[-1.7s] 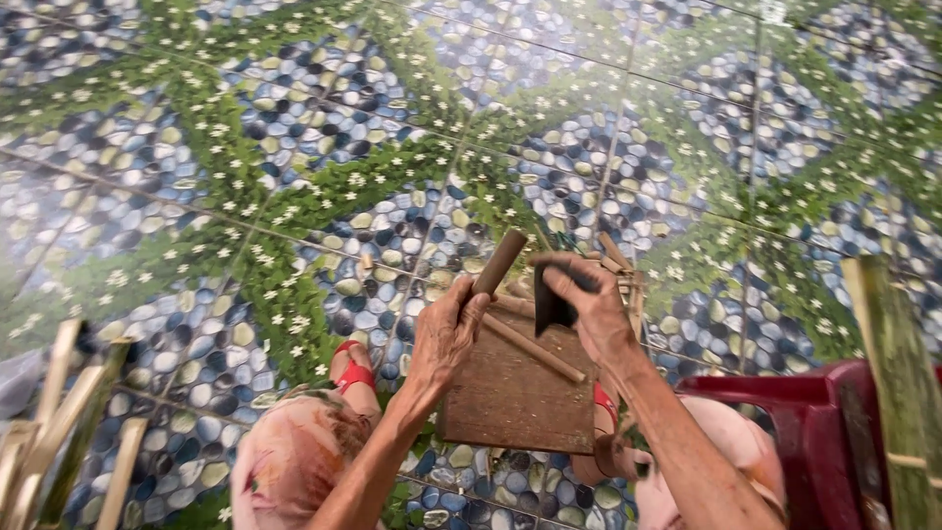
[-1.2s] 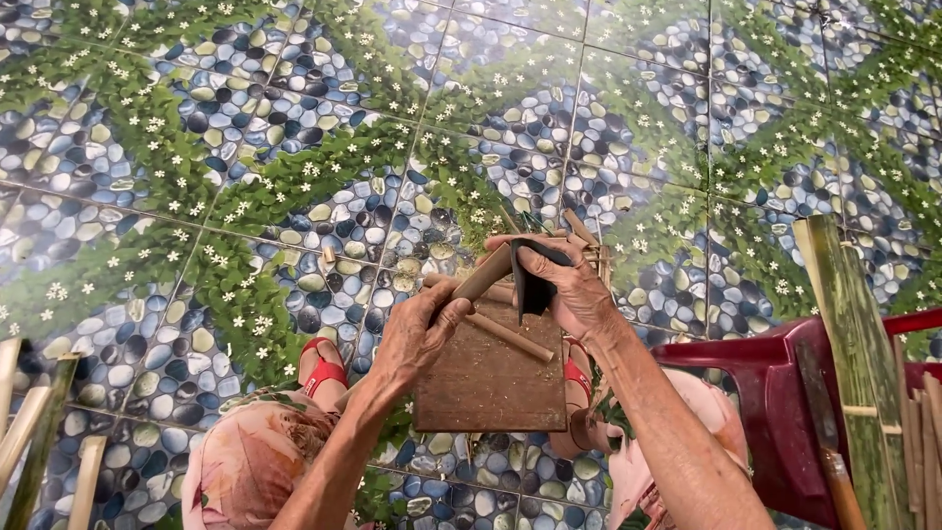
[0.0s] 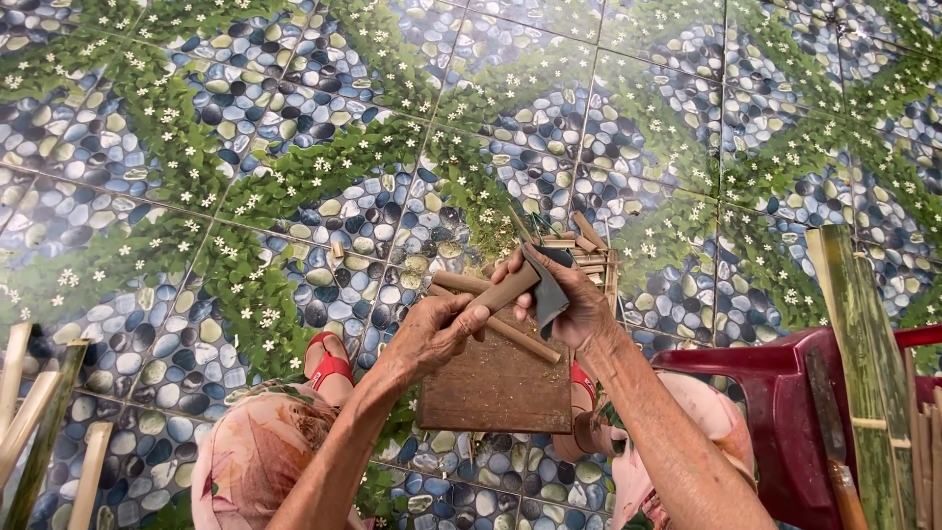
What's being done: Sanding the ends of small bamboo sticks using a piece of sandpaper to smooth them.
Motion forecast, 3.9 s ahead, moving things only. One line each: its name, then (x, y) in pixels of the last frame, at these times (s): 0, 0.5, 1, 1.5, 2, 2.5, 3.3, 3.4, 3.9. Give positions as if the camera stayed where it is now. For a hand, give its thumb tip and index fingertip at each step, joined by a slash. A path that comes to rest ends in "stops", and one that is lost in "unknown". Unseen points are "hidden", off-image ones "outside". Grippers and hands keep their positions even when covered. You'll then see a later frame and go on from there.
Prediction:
dark folded sandpaper: (549, 290) (526, 283) hidden hidden hidden hidden hidden hidden hidden
wide brown bamboo stick: (483, 305) (432, 263) (241, 290) (148, 331) (91, 511) outside outside outside outside
slender brown bamboo stick: (509, 331) (509, 331) (491, 318) (452, 318) (420, 315) (440, 309) (458, 313) (459, 315) (450, 314)
left hand: (486, 308)/(478, 338) (434, 271)/(442, 286) (335, 243)/(350, 235) (396, 217)/(377, 191) (199, 440)/(185, 421) outside outside/(314, 502) outside/(313, 504) outside/(316, 520)
right hand: (529, 248)/(513, 268) (507, 241)/(498, 247) (521, 340)/(511, 323) (488, 366)/(501, 342) (492, 356)/(506, 362) (517, 349)/(529, 353) (541, 368)/(553, 377) (546, 370)/(558, 379) (533, 366)/(544, 378)

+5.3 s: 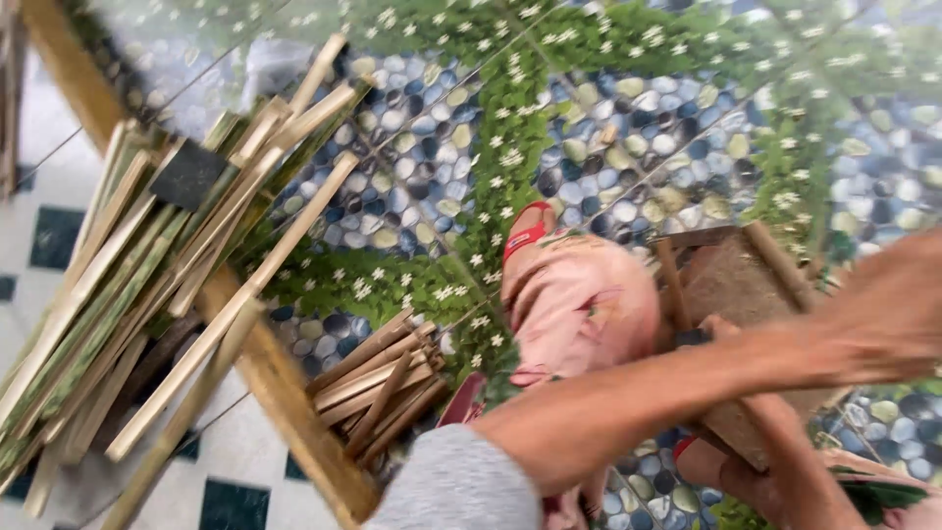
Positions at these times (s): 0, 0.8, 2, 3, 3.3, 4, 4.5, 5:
dark folded sandpaper: (689, 340) (799, 326) outside outside outside outside outside outside
slender brown bamboo stick: (676, 297) (848, 274) (830, 273) (852, 261) (824, 276) (868, 304) (847, 307) (844, 333)
left hand: outside outside outside (914, 265)/(907, 268) (893, 280)/(895, 287) (924, 314)/(927, 316) outside outside
right hand: (651, 323)/(675, 319) (781, 312)/(805, 305) outside outside outside outside outside outside

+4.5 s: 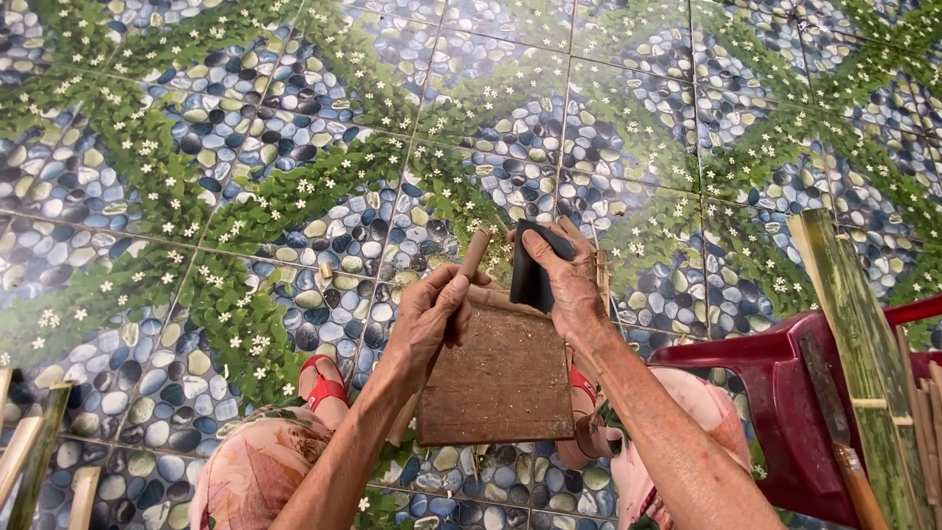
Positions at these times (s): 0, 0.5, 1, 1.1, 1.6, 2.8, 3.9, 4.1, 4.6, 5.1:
dark folded sandpaper: (536, 268) (527, 272) (529, 267) (529, 267) (551, 259) (544, 261) (536, 286) (531, 277) (513, 277) (530, 272)
slender brown bamboo stick: (439, 331) (453, 347) (452, 339) (454, 340) (458, 322) (485, 275) (463, 302) (463, 299) (461, 298) (469, 296)
left hand: (466, 276)/(487, 278) (478, 286)/(495, 292) (474, 286)/(496, 293) (474, 285)/(496, 294) (471, 276)/(501, 274) (479, 289)/(495, 295) (481, 300)/(481, 293) (480, 297)/(477, 304) (481, 293)/(484, 310) (486, 287)/(489, 302)
right hand: (527, 228)/(521, 233) (492, 245)/(500, 234) (501, 239)/(510, 230) (502, 238)/(509, 229) (532, 225)/(540, 223) (522, 225)/(534, 197) (516, 249)/(500, 262) (508, 244)/(494, 258) (501, 232)/(491, 247) (515, 228)/(500, 241)

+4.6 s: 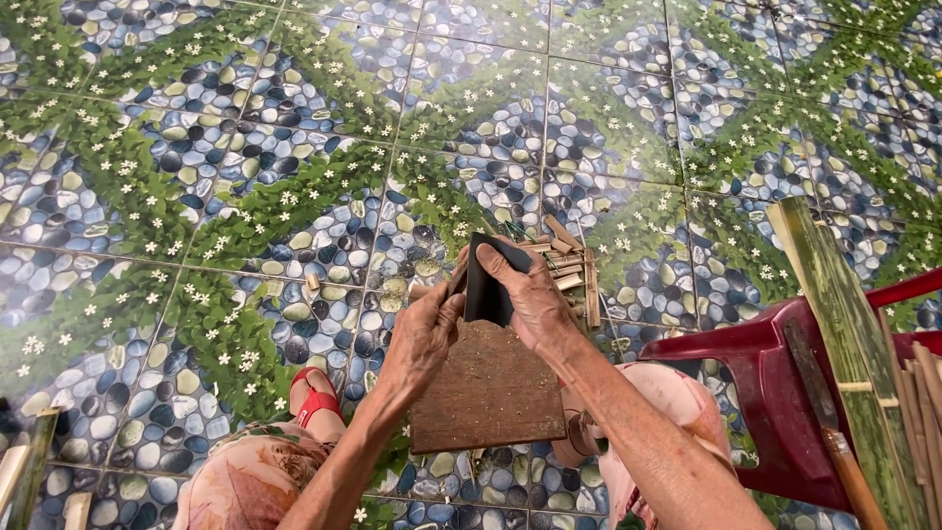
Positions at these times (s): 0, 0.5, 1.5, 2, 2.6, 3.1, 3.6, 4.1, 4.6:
dark folded sandpaper: (492, 281) (509, 275) (496, 285) (490, 281) (498, 271) (440, 354) (435, 377) (481, 306) (520, 260)
slender brown bamboo stick: (442, 305) (449, 303) (442, 307) (440, 311) (433, 292) (402, 301) (385, 318) (411, 274) (474, 304)
left hand: (460, 299)/(465, 316) (465, 293)/(470, 308) (462, 294)/(462, 307) (465, 296)/(466, 309) (443, 281)/(455, 285) (374, 251)/(371, 228) (328, 241)/(357, 239) (420, 271)/(432, 273) (476, 304)/(486, 309)
right hand: (477, 238)/(469, 253) (492, 232)/(478, 246) (471, 249)/(471, 258) (477, 242)/(469, 255) (490, 237)/(486, 242) (414, 335)/(406, 338) (410, 366)/(410, 371) (464, 295)/(461, 285) (489, 231)/(499, 225)

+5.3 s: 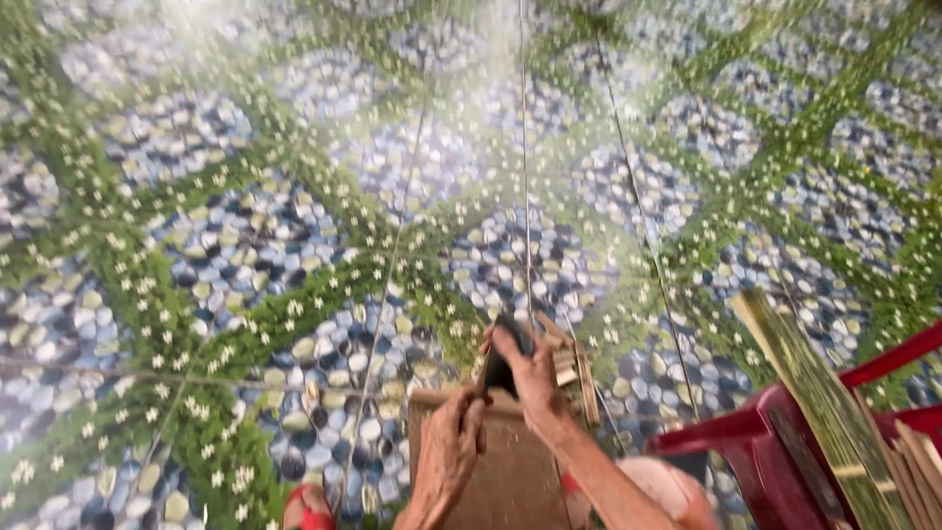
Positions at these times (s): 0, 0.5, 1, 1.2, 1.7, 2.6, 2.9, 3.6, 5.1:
left hand: (476, 403)/(490, 407) (474, 402)/(475, 393) (470, 400)/(478, 393) (477, 400)/(482, 399) (476, 401)/(483, 404) (485, 393)/(497, 400) (480, 390)/(467, 400) (478, 392)/(484, 410) (480, 400)/(472, 411)
right hand: (494, 338)/(490, 330) (485, 340)/(480, 342) (489, 338)/(493, 340) (488, 336)/(497, 350) (492, 334)/(505, 357) (502, 326)/(497, 333) (486, 342)/(470, 336) (483, 344)/(472, 348) (486, 346)/(477, 345)

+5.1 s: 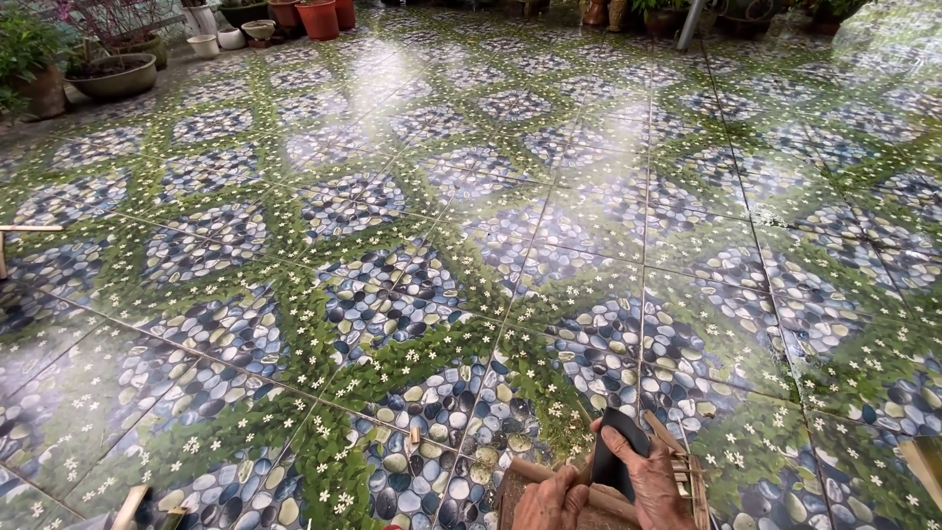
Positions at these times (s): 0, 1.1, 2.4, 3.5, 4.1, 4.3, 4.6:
dark folded sandpaper: (618, 452) (619, 452) (617, 457) (612, 460) (617, 458) (627, 447) (642, 452)
slender brown bamboo stick: (580, 480) (569, 471) (511, 508) (515, 515) (524, 510) (535, 507) (540, 509)
left hand: (589, 484)/(578, 494) (574, 472)/(582, 492) (562, 471)/(556, 484) (568, 480)/(570, 489) (570, 477)/(563, 475) (577, 478)/(572, 473) (578, 478)/(587, 469)
right hand: (602, 429)/(592, 426) (601, 422)/(590, 416) (601, 434)/(601, 429) (593, 429)/(599, 427) (599, 436)/(620, 422) (611, 431)/(623, 419) (615, 419)/(621, 414)

